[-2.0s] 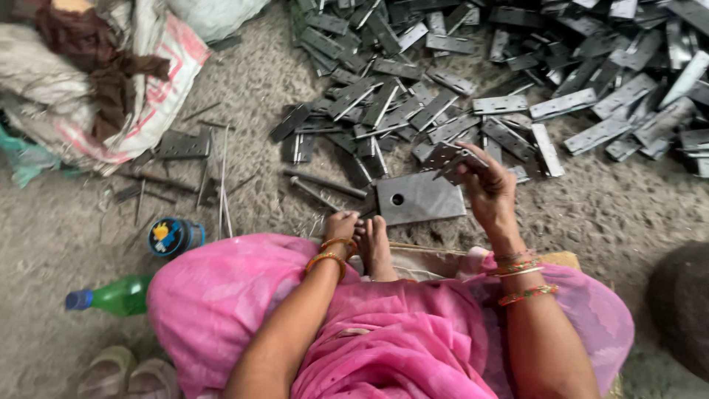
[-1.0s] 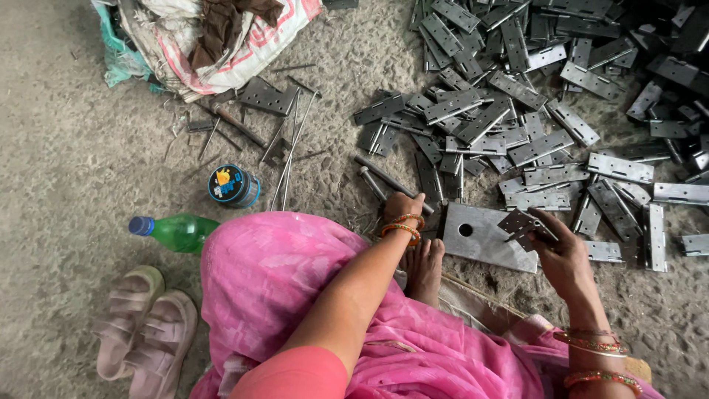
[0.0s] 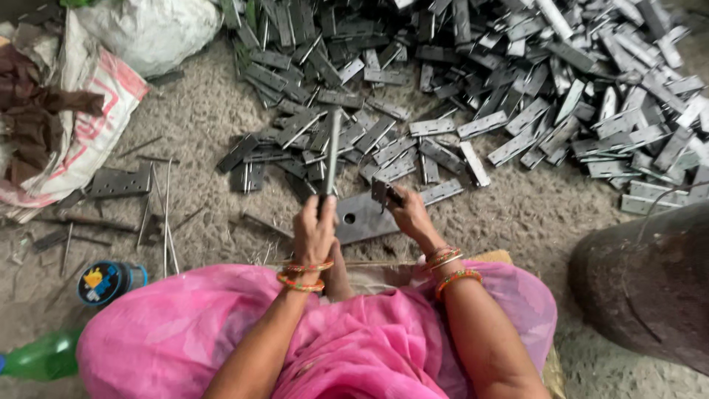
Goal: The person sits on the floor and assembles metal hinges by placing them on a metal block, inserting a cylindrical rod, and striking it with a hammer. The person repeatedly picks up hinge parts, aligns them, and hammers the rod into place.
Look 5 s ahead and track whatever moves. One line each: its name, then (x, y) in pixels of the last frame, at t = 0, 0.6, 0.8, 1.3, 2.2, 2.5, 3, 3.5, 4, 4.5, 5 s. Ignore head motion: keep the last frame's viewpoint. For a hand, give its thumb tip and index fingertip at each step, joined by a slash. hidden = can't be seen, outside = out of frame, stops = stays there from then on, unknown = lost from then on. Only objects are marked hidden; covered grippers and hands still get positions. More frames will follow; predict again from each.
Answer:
thick steel rod: (331, 161) (354, 78) (38, 124) (327, 188) (326, 151) (56, 162) (344, 150) (392, 160) (194, 54) (358, 187) (55, 200)
steel butt hinge: (385, 194) (369, 197) (367, 198) (373, 195) (378, 195) (376, 197) (375, 195) (378, 199) (372, 197) stops
left hand: (331, 199)/(331, 209) (333, 148)/(328, 131) (194, 153)/(166, 95) (321, 207)/(321, 209) (312, 190)/(321, 195) (203, 196)/(170, 136) (331, 194)/(336, 189) (370, 203)/(363, 174) (217, 126)/(240, 109) (349, 216)/(339, 217) (198, 223)/(194, 170)
right hand: (386, 199)/(385, 193) (376, 202)/(372, 197) (376, 208)/(370, 198) (378, 199)/(375, 188) (388, 204)/(378, 191) (384, 206)/(375, 189) (382, 200)/(376, 188) (384, 204)/(377, 197) (375, 202)/(371, 196) (369, 210)/(367, 200) (374, 204)/(371, 193)

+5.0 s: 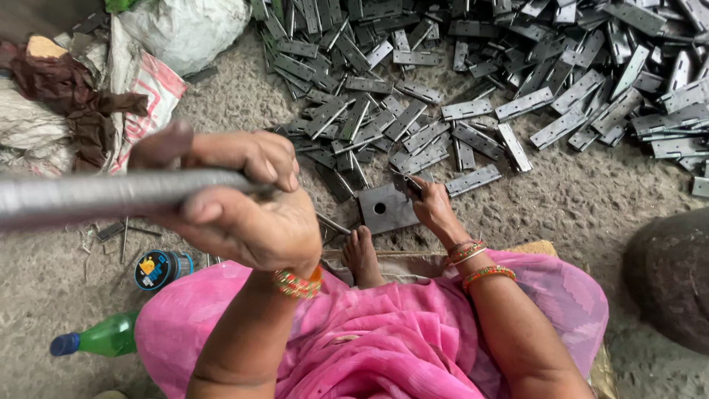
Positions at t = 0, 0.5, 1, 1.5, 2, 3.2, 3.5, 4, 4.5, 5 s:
thick steel rod: (116, 194) (382, 155) (386, 136) (319, 72) (402, 183) (364, 142) (331, 118) (307, 190) (294, 212) (294, 212)
steel butt hinge: (409, 187) (405, 183) (408, 184) (410, 182) (412, 192) (406, 189) (405, 191) (420, 187) (401, 200) (408, 216)
left hand: (235, 214)/(231, 163) (367, 182)/(363, 182) (380, 193)/(376, 165) (325, 142)/(334, 129) (394, 212)/(388, 203) (360, 185)/(363, 187) (354, 196)/(345, 174) (315, 204)/(326, 216) (357, 200)/(364, 204) (363, 210)/(380, 223)
right hand: (412, 190)/(408, 179) (411, 185)/(407, 180) (413, 186)/(412, 183) (415, 187)/(413, 182) (410, 191)/(411, 187) (414, 189)/(412, 188) (413, 192)/(407, 185) (428, 179)/(425, 178) (417, 191)/(411, 191) (428, 206)/(420, 208)

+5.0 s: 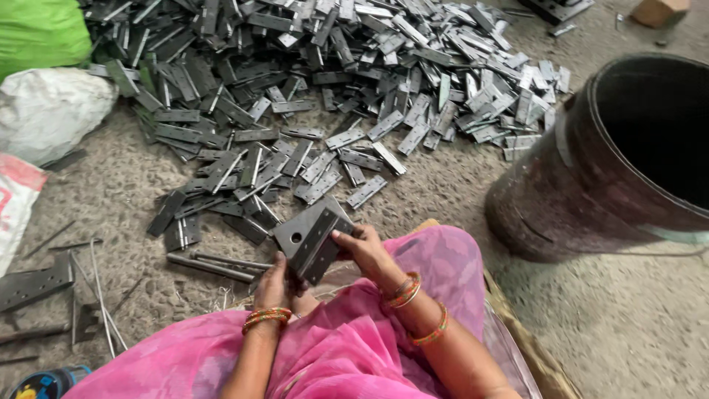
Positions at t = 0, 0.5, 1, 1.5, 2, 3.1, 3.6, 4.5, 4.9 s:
steel butt hinge: (246, 227) (246, 227) (246, 227) (234, 232) (236, 246) (292, 196) (296, 231) (315, 209) (317, 200)
left hand: (277, 255)/(297, 263) (285, 254)/(299, 261) (272, 257)/(279, 266) (257, 244)/(224, 248) (250, 257)/(247, 263) (304, 231)/(288, 226) (305, 269)/(295, 262) (326, 238)/(323, 243) (327, 234)/(318, 233)
right hand: (333, 231)/(327, 235) (616, 128)/(607, 119) (377, 176)/(374, 168) (352, 187)/(349, 183) (344, 198)/(340, 195) (333, 213)/(336, 206) (333, 226)/(334, 221) (320, 212)/(324, 224) (326, 207)/(329, 225)

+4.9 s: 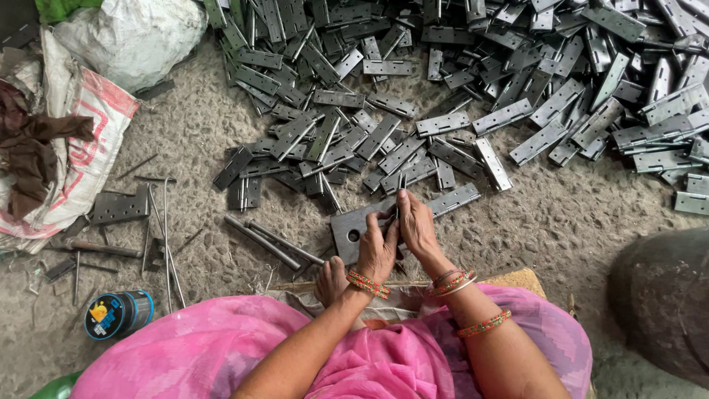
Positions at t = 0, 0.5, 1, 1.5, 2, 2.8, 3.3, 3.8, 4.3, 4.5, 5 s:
thick steel rod: (261, 242) (261, 242) (261, 242) (261, 242) (261, 242) (261, 242) (255, 233) (101, 168) (381, 216) (367, 200) (374, 215)
steel butt hinge: (397, 203) (394, 208) (384, 215) (370, 214) (367, 229) (395, 213) (392, 201) (387, 205) (397, 206) (391, 207) (392, 210)
left hand: (396, 221)/(387, 215) (387, 219)/(377, 205) (375, 218)/(375, 205) (361, 222)/(358, 209) (372, 223)/(378, 212) (358, 216)/(351, 209) (293, 241)/(271, 245) (163, 188)/(183, 183) (376, 241)/(365, 242) (364, 224)/(360, 230) (371, 236)/(363, 230)
right hand: (404, 190)/(402, 208) (404, 192)/(404, 207) (394, 200)/(389, 205) (457, 163)/(455, 155) (462, 177)/(465, 158) (400, 215)/(397, 200) (395, 208)/(389, 189) (391, 211)/(387, 199) (396, 211)/(394, 203) (391, 211)/(388, 202) (390, 215)/(385, 204)

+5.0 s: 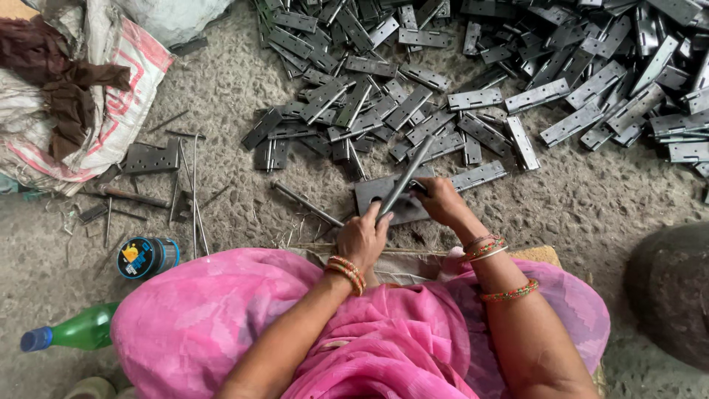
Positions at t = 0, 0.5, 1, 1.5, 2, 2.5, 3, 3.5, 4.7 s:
thick steel rod: (403, 182) (305, 92) (380, 181) (369, 181) (394, 214) (379, 199) (288, 207) (290, 198) (290, 198)
steel butt hinge: (413, 187) (411, 186) (411, 189) (429, 199) (431, 201) (430, 194) (555, 158) (545, 160) (501, 199)
steel butt hinge: (480, 175) (480, 175) (480, 175) (480, 175) (480, 175) (480, 175) (480, 175) (499, 172) (416, 140)
left hand: (392, 209)/(384, 203) (343, 191)/(339, 168) (375, 211)/(372, 216) (367, 205)/(367, 207) (387, 223)/(373, 217) (373, 214)/(366, 220) (300, 217)/(295, 219) (457, 194)/(455, 176) (379, 165)/(369, 155)
right hand: (411, 192)/(407, 182) (415, 193)/(412, 185) (415, 191)/(409, 177) (439, 211)/(440, 197) (444, 206)/(459, 206) (444, 189)/(452, 194) (558, 158)/(557, 162) (538, 179)/(543, 181) (527, 178)/(522, 164)

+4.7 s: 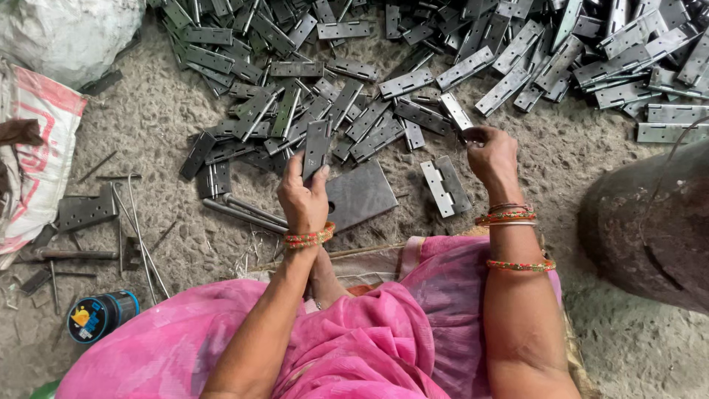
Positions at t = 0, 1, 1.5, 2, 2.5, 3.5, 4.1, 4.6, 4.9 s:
long steel bolt with head: (256, 211) (256, 211) (256, 211) (256, 211) (256, 211) (268, 213) (247, 217) (178, 182) (355, 186)
steel butt hinge: (316, 150) (388, 174) (371, 177) (366, 172) (347, 170) (366, 184) (361, 184) (364, 183) (374, 185)
left hand: (324, 168)/(312, 159) (378, 190)/(370, 187) (351, 185)/(353, 191) (334, 178)/(355, 188) (325, 181)/(327, 160) (278, 205)/(261, 213) (264, 224)/(260, 231) (259, 212)/(250, 183) (346, 213)/(342, 201)
right hand: (476, 149)/(469, 135) (380, 170)/(386, 170) (379, 179)/(378, 171) (380, 175)/(376, 166) (411, 132)/(406, 126) (381, 183)/(374, 173) (373, 185)/(364, 175) (377, 185)/(372, 176) (375, 187)/(370, 178)

